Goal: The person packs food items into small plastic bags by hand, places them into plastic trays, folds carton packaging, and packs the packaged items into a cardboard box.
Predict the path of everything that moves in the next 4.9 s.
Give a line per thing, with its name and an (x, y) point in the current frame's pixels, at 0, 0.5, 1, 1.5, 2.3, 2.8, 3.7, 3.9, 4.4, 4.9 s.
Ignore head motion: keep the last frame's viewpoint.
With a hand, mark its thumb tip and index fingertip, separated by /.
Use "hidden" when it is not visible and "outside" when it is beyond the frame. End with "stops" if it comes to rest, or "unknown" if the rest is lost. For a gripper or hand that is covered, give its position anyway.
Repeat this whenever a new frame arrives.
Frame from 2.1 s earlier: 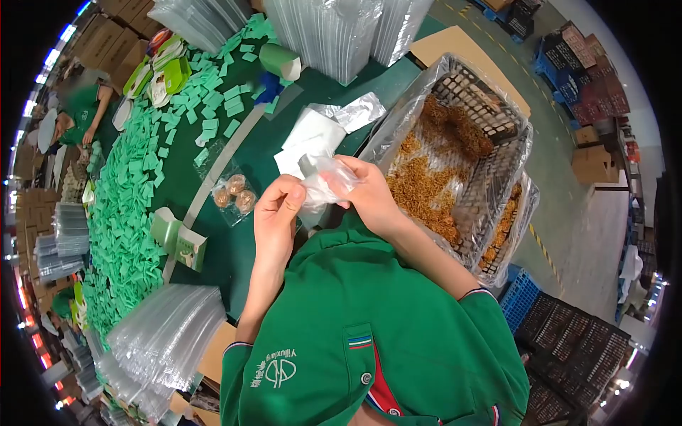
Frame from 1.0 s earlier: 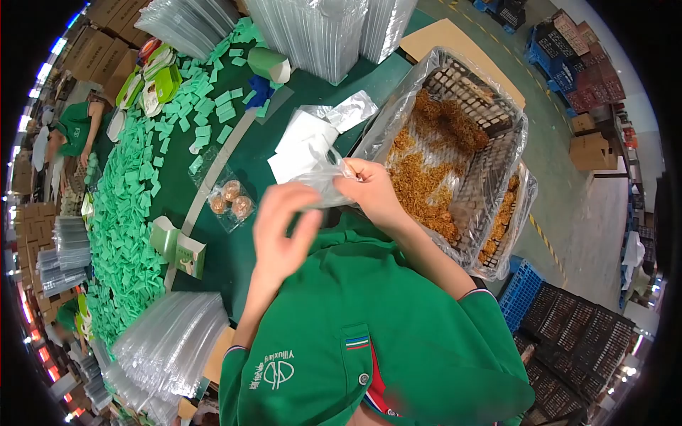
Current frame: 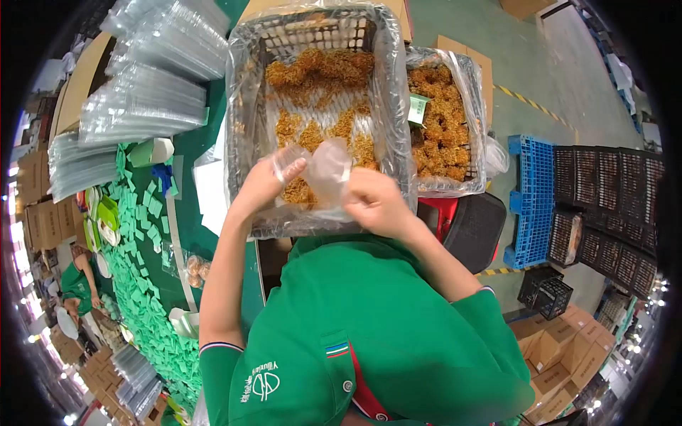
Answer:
small clear plastic bag: (286, 165) (303, 78) (303, 59) (303, 64) (276, 126) (234, 198) (252, 196) (240, 193) (200, 189) (186, 203)
small clear plastic bag: (329, 170) (372, 165) (371, 169) (379, 151) (385, 181) (299, 208) (318, 189) (305, 185) (264, 208) (246, 232)
brown husk-coated egg: hidden hidden hidden hidden (278, 109) (233, 195) (251, 198) (235, 196) (201, 192) (189, 202)
left hand: (303, 163)/(295, 153) (316, 83)/(295, 74) (324, 58)/(308, 60) (321, 68)/(302, 63) (256, 97)/(289, 96) (211, 184)/(242, 169) (240, 209)/(247, 171) (244, 217)/(236, 170) (197, 202)/(189, 175) (173, 220)/(174, 189)
right hand: (348, 203)/(360, 200) (382, 196)/(393, 190) (382, 196)/(392, 189) (381, 198)/(392, 192) (385, 155)/(383, 151) (263, 185)/(256, 187) (277, 176)/(285, 172) (264, 169)/(273, 165) (240, 205)/(233, 182) (216, 203)/(214, 189)

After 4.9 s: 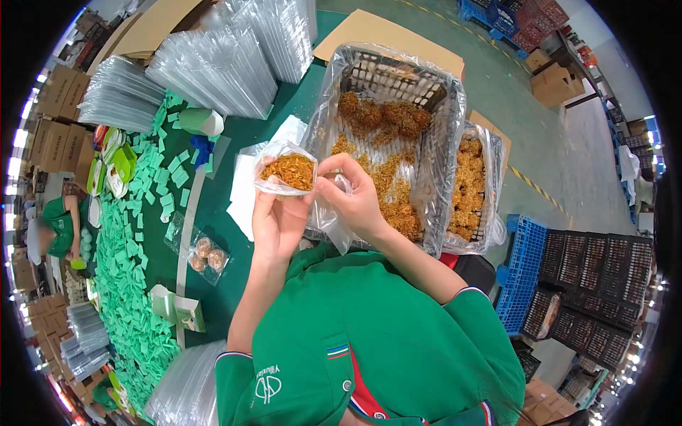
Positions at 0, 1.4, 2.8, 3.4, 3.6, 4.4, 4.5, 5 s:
small clear plastic bag: (286, 171) (315, 197) (312, 228) (296, 233) (295, 238) (260, 254) (243, 260) (199, 276)
small clear plastic bag: (336, 218) (363, 230) (344, 261) (331, 268) (330, 276) (231, 276) (223, 276) (217, 274)
brown husk-coated egg: (288, 173) hidden (320, 230) (301, 235) (299, 237) (259, 254) (242, 260) (199, 276)
left hand: (265, 182)/(274, 155) (305, 207)/(300, 197) (298, 218)/(304, 212) (295, 221)/(296, 205) (289, 227)/(293, 217) (264, 255)/(262, 238) (242, 263)/(242, 248) (205, 274)/(193, 276)
right hand: (318, 183)/(319, 171) (354, 173)/(355, 175) (326, 209)/(310, 204) (304, 205)/(285, 216) (304, 209)/(286, 255) (265, 262)/(248, 240) (263, 265)/(246, 248) (254, 260)/(245, 256)

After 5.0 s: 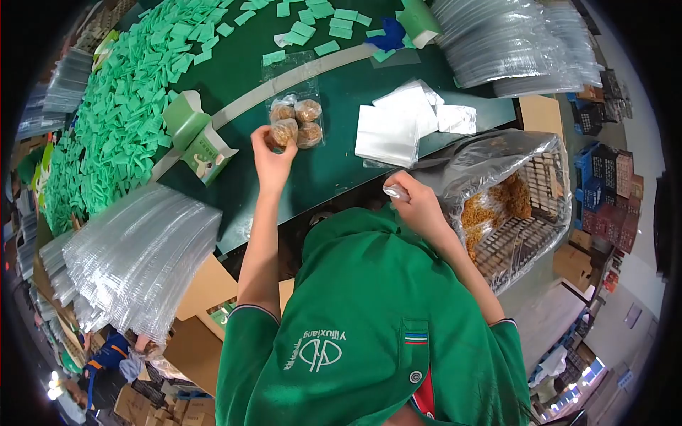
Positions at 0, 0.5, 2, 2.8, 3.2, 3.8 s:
small clear plastic bag: (281, 134) (279, 143) (278, 144) (283, 148) (285, 150) (303, 128)
small clear plastic bag: (396, 192) (356, 148) (342, 89) stops
brown husk-coated egg: (281, 134) (279, 143) (278, 144) (283, 148) (285, 150) (303, 128)
clear plastic tray of eggs: (295, 118) (295, 118) (290, 128) (289, 137) (297, 137) (314, 116)
left hand: (292, 140)/(273, 127) (285, 153)/(277, 132) (286, 154)/(268, 139) (271, 138)/(269, 133) (290, 163)/(278, 163) (250, 167)/(230, 162)
right hand: (396, 196)/(392, 185) (355, 153)/(355, 150) (294, 47)/(287, 74) (286, 161)/(262, 127) (320, 127)/(323, 124) (332, 113)/(335, 113)

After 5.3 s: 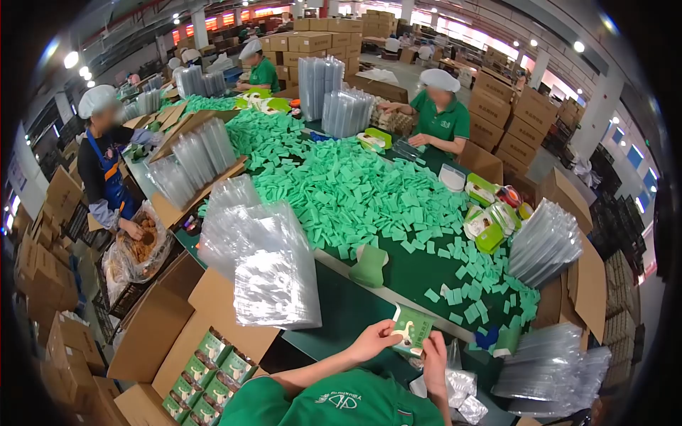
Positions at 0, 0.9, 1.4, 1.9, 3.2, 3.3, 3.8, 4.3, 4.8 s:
clear plastic tray of eggs: hidden (414, 349) (420, 343) (440, 336) stops
green carton sleeve with duck picture: (411, 329) (389, 307) (395, 266) (404, 287) (429, 292) (416, 296) (393, 326) (379, 314) (385, 310)
left hand: (401, 336)/(402, 333) (383, 298)/(385, 294) (357, 262)/(377, 250) (393, 325)/(407, 319) (390, 314)/(393, 293) (361, 293)/(389, 290) (365, 307)/(384, 302) (378, 293)/(388, 294) (365, 295)/(366, 290)
right hand: (425, 342)/(422, 336) (437, 336)/(430, 334) (433, 332)/(427, 328) (446, 316)/(442, 300) (431, 321)/(434, 321) (424, 330)/(424, 327) (428, 339)/(422, 334) (428, 334)/(425, 327) (411, 341)/(415, 336)

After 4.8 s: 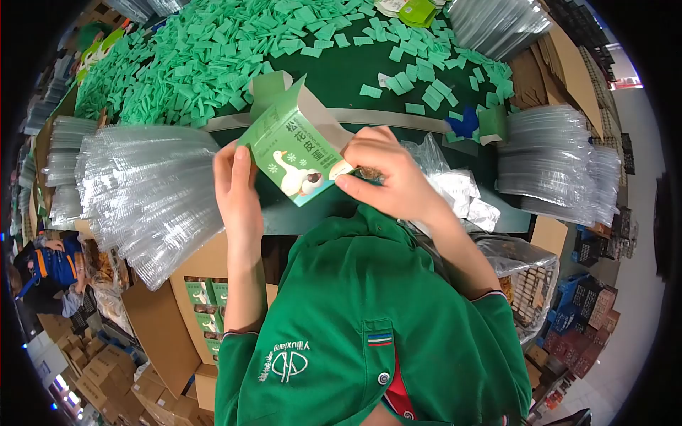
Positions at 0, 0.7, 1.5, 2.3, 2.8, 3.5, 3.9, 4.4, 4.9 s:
clear plastic tray of eggs: (373, 170) (373, 170) (373, 170) (337, 157) (343, 167) (353, 142) (384, 270) (379, 297) (388, 305)
green carton sleeve with duck picture: (295, 146) (313, 158) (321, 166) (319, 178) (323, 180) (348, 131) (356, 211) (367, 236) (372, 227)
left hand: (240, 151)/(245, 140) (290, 147)/(295, 147) (303, 150)/(312, 148) (308, 154)/(313, 159) (317, 159)/(311, 159) (341, 155)/(322, 127) (346, 205)/(328, 175) (341, 208)/(341, 199) (362, 233)/(342, 198)
right hand: (345, 181)/(346, 171) (336, 175)/(348, 146) (335, 186)/(331, 174) (347, 195)/(347, 163) (352, 180)/(372, 166) (407, 130)/(384, 124) (372, 173)/(379, 155) (385, 210)/(388, 196) (398, 194)/(398, 188)

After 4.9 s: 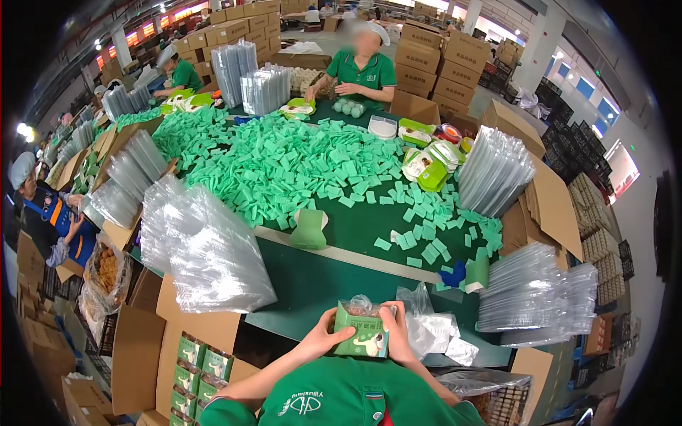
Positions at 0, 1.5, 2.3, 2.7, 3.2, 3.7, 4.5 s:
clear plastic tray of eggs: (361, 322) (365, 317) (368, 336) (369, 333) (371, 339) (381, 338) (387, 344)
green carton sleeve with duck picture: (360, 331) (363, 327) (364, 321) (364, 318) (367, 325) (376, 324) (381, 330)
left hand: (353, 330)/(344, 310) (351, 328)/(344, 314) (336, 329)/(338, 313) (275, 386)/(270, 372) (275, 394)/(268, 374) (274, 390)/(271, 378) (231, 370)/(229, 363)
right hand: (383, 311)/(384, 309) (389, 307)/(389, 308) (388, 310)/(364, 311) (391, 306)/(367, 308) (394, 312)/(374, 313) (401, 317)/(393, 315) (406, 321)/(403, 315)

